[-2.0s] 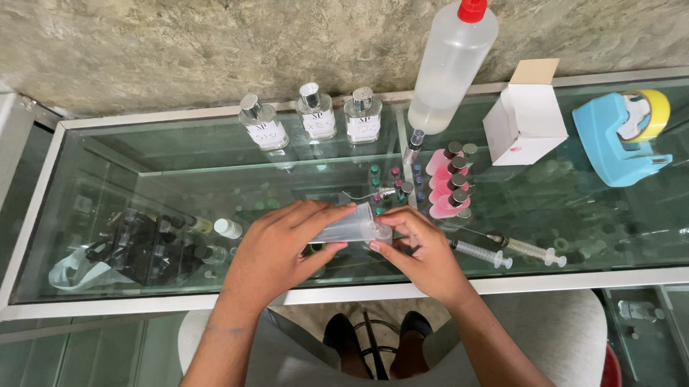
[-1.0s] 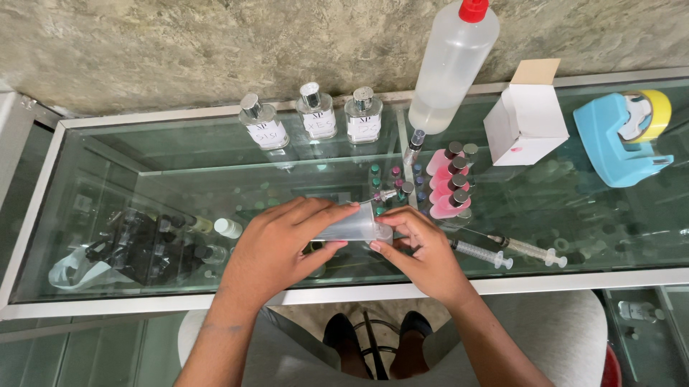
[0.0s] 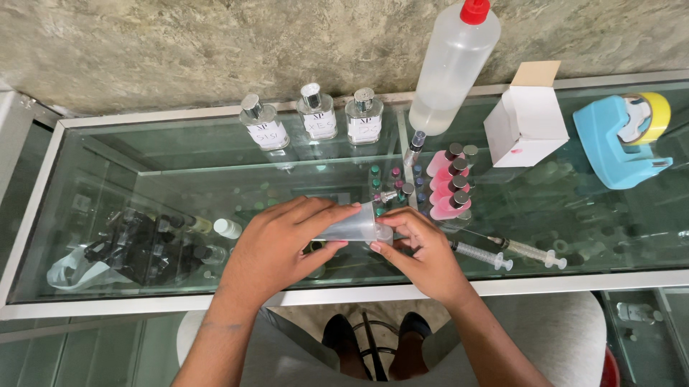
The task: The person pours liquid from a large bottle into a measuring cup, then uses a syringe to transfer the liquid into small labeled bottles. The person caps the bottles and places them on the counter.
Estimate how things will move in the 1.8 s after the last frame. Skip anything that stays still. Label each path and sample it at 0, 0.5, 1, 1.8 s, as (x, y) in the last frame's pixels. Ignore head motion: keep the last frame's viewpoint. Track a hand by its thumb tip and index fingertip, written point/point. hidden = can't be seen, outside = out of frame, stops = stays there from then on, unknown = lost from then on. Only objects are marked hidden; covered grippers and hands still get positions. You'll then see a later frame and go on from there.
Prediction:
clear plastic measuring cup: (347, 225) (349, 226) (347, 225) (303, 179)
small clear plastic funnel: (382, 233) (380, 233) (382, 233) (359, 224)
left hand: (344, 242)/(355, 211) (345, 242)/(360, 212) (344, 241)/(357, 208) (316, 199)/(294, 167)
right hand: (376, 245)/(381, 227) (378, 244)/(379, 227) (375, 246)/(377, 226) (360, 237)/(359, 215)

